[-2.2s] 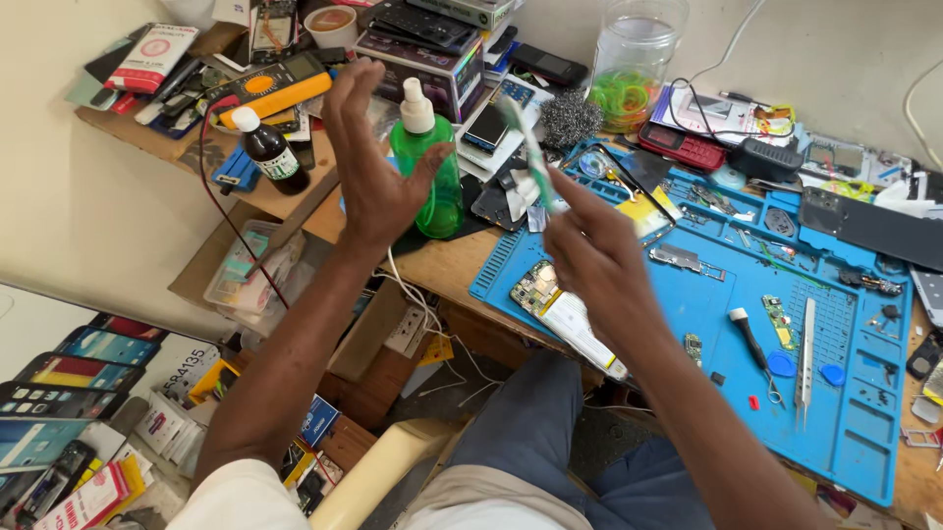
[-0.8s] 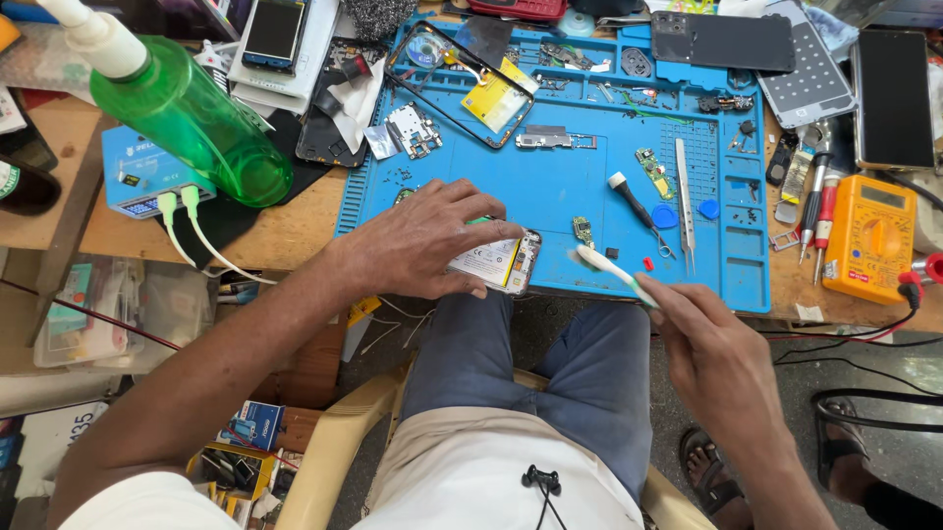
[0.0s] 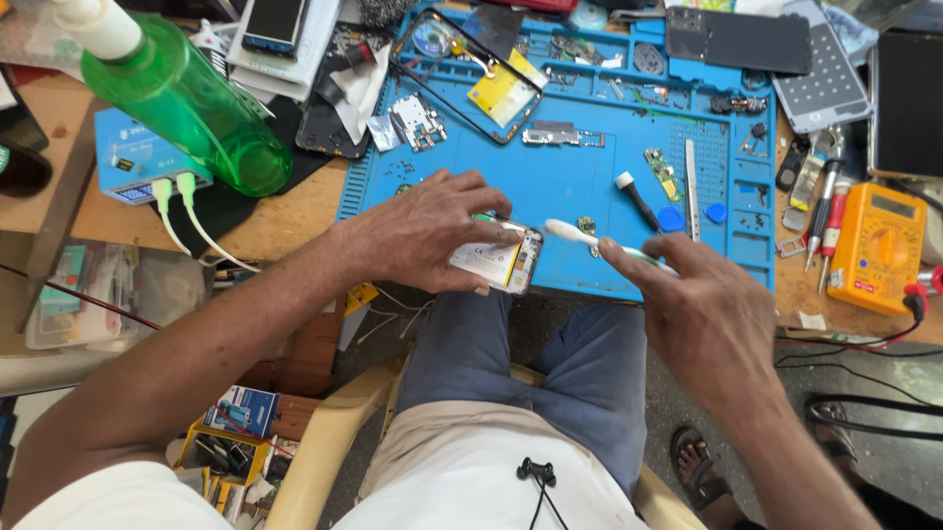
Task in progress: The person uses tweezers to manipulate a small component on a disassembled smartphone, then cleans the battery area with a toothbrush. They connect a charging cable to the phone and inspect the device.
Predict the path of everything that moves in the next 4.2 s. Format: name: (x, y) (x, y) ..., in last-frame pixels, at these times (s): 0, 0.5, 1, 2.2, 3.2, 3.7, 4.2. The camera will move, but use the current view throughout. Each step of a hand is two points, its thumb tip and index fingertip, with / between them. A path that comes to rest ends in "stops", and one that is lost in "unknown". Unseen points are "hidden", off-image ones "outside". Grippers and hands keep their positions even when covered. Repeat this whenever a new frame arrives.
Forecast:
green and white toothbrush: (637, 258) (628, 260) (612, 269) (608, 285) (591, 256) (592, 256) (617, 232)
disassembled smartphone with white battery: (477, 247) (477, 247) (477, 248) (474, 247) (462, 218) (464, 223) (468, 227)
left hand: (480, 297)/(517, 242) (481, 294)/(519, 242) (481, 296)/(518, 240) (476, 297)/(511, 241) (468, 263)/(508, 186) (462, 267)/(503, 188) (458, 275)/(509, 205)
right hand: (640, 274)/(587, 257) (638, 283)/(591, 258) (646, 279)/(592, 263) (629, 311)/(583, 273) (569, 276)/(549, 225) (559, 265)/(553, 209) (596, 238)/(597, 191)

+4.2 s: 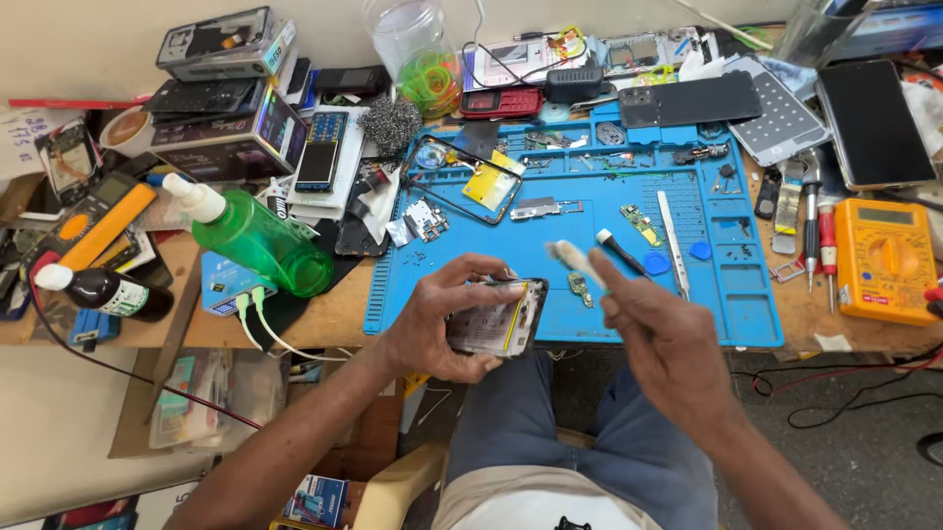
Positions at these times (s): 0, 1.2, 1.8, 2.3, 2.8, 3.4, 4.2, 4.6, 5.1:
green and white toothbrush: (626, 302) (623, 332) (619, 341) (585, 374) (621, 386) (650, 385) (767, 263) stops
disassembled smartphone with white battery: (489, 317) (468, 333) (469, 335) (465, 339) (469, 340) (472, 345) (500, 306) (512, 273) (548, 255)
small green circuit board: (581, 289) (581, 289) (581, 289) (581, 289) (581, 289) (581, 289) (575, 299) (588, 273) (690, 327)
left hand: (487, 360)/(519, 294) (473, 369)/(503, 325) (476, 372)/(506, 326) (470, 386)/(508, 336) (475, 383)/(508, 337) (476, 389)/(506, 339) (521, 338)/(507, 261) (530, 309)/(500, 220) (611, 245)/(607, 230)
right hand: (609, 310)/(598, 269) (593, 348)/(545, 314) (597, 347)/(552, 313) (579, 386)/(542, 346) (599, 385)/(557, 346) (625, 382)/(588, 350) (588, 304)/(599, 298) (604, 284)/(606, 267) (683, 347)/(686, 327)

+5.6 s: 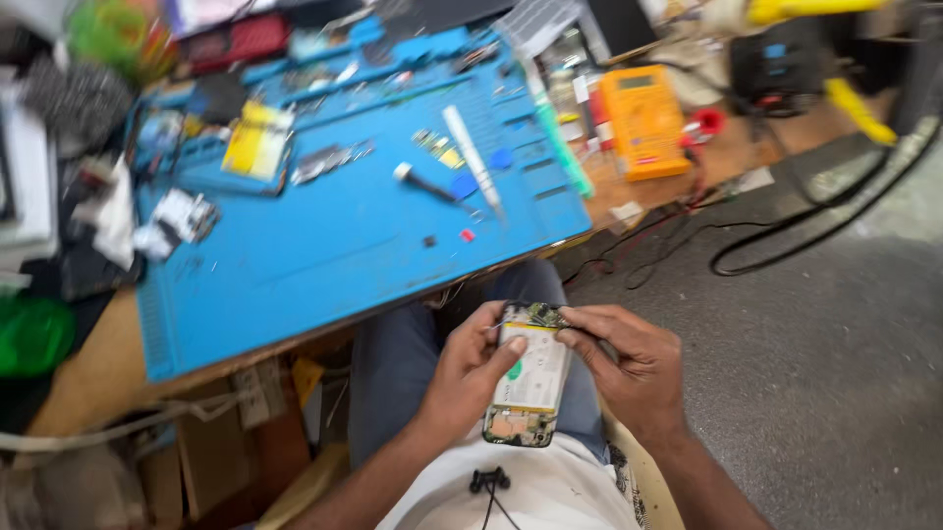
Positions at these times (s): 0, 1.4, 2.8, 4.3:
disassembled smartphone with white battery: (528, 374) (516, 409) (523, 421) (521, 420)
small green circuit board: (542, 315) (511, 355) (528, 366) (529, 367)
left hand: (519, 347)/(525, 324) (501, 385)/(513, 339) (494, 395)/(511, 355) (496, 401)/(507, 356)
right hand: (566, 337)/(564, 313) (531, 366)/(525, 351) (516, 370)/(520, 355) (518, 378)/(517, 355)

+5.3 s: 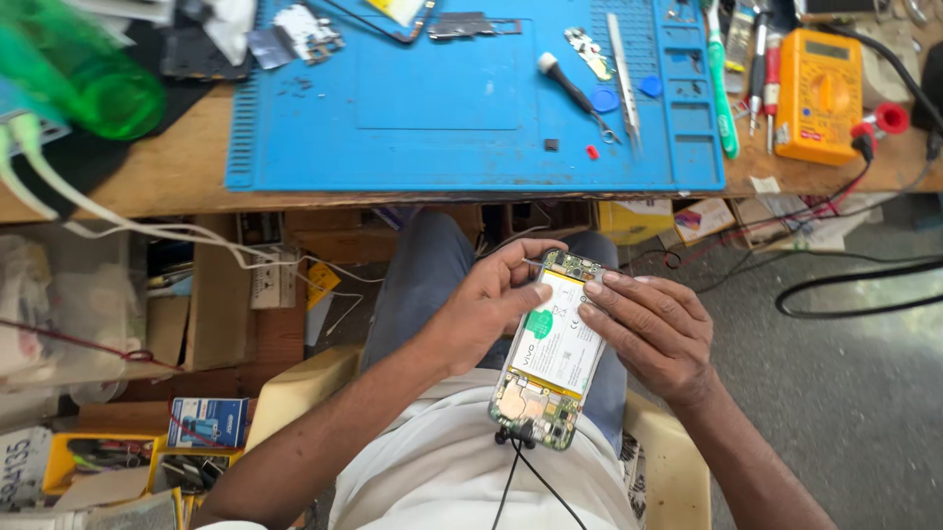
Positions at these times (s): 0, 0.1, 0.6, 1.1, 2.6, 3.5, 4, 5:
disassembled smartphone with white battery: (551, 349) (538, 363) (209, 297) (136, 355) outside outside (333, 165) (376, 145)
white multi-head charging cable: (192, 240) (192, 240) (192, 240) (233, 259) (240, 328) (252, 386) (437, 415) (453, 386)
left hand: (548, 291)/(565, 250) (511, 295)/(531, 235) (257, 327)/(249, 338) (173, 373)/(169, 364) outside outside (347, 218)/(343, 194) (394, 181)/(389, 165)
right hand: (598, 318)/(587, 310) (592, 315)/(582, 314) (366, 274)/(363, 261) (270, 325)/(260, 292) (506, 319)/(494, 306) (630, 193)/(609, 188) (516, 215)/(516, 196) (476, 277)/(461, 206)

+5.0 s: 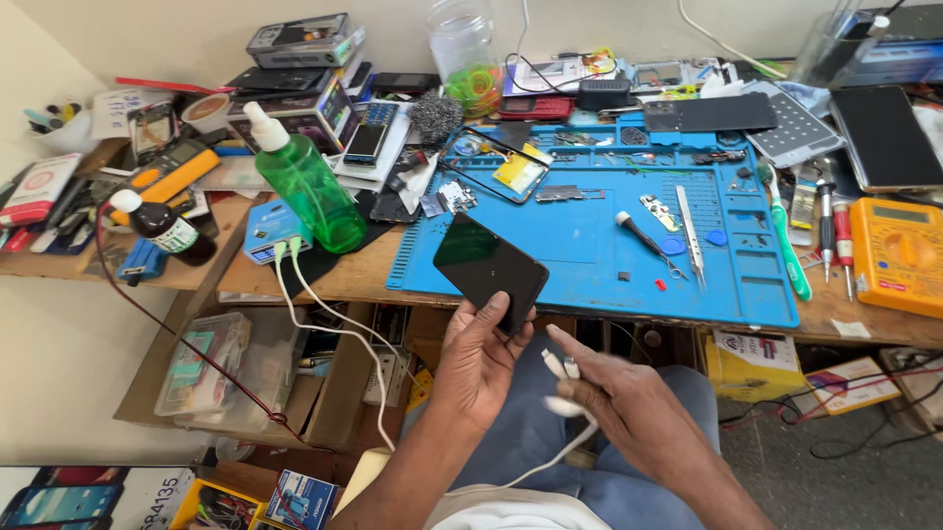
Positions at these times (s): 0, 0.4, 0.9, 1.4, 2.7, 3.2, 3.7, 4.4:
disassembled smartphone with white battery: (489, 271) (497, 283) (500, 284) (494, 282) (465, 290) (464, 298) (421, 365) (517, 420)
small green circuit board: hidden hidden hidden hidden hidden hidden (504, 345) (500, 377)
white multi-head charging cable: (523, 477) (495, 463) (499, 466) (490, 467) (493, 466) (508, 469) (485, 471) (480, 468)
left hand: (498, 296)/(496, 286) (506, 313)/(504, 298) (520, 329)/(508, 302) (523, 338)/(509, 304) (460, 321)/(460, 325) (450, 320)/(471, 302) (470, 370)/(454, 338) (505, 391)/(502, 377)
right hand: (558, 387)/(550, 324) (565, 360)/(554, 358) (562, 364)/(563, 386) (563, 368)/(568, 386) (534, 381)/(536, 362) (531, 383)/(540, 355) (556, 363)/(514, 375) (534, 406)/(530, 392)

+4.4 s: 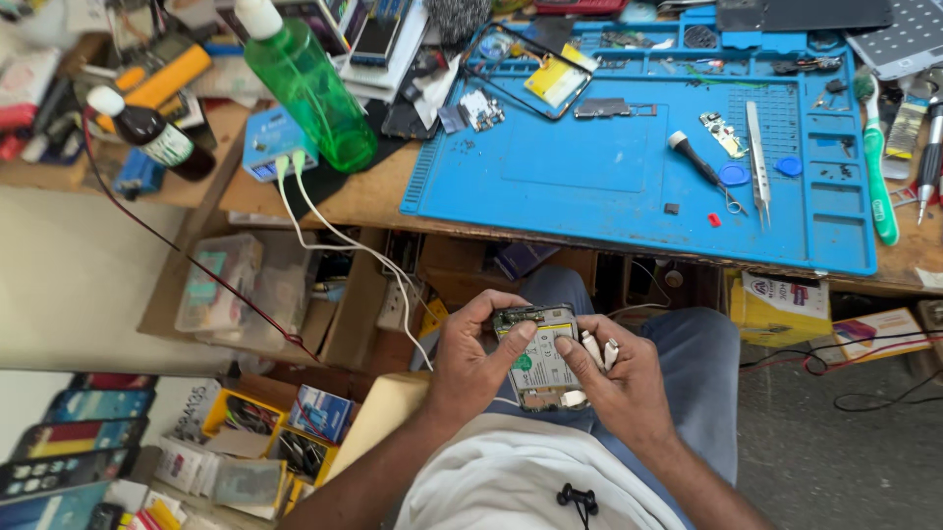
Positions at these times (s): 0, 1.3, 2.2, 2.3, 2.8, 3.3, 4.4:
disassembled smartphone with white battery: (542, 358) (539, 395) (540, 399) (539, 400) (541, 396) (541, 385) (547, 376)
small green circuit board: (526, 315) hidden hidden hidden hidden (543, 361) (560, 335)
white multi-head charging cable: (501, 400) (448, 380) (440, 377) (438, 376) (437, 375) (436, 373) (446, 379)
left hand: (532, 330)/(529, 315) (535, 381)/(538, 372) (534, 385)/(536, 378) (533, 387)/(536, 380) (532, 385)/(540, 372) (531, 361)/(539, 354) (555, 336)/(556, 333)
right hand: (560, 344)/(556, 331) (552, 382)/(556, 372) (548, 383)/(554, 374) (548, 385)/(556, 377) (552, 382)/(558, 375) (558, 364)/(558, 355) (571, 340)/(570, 336)

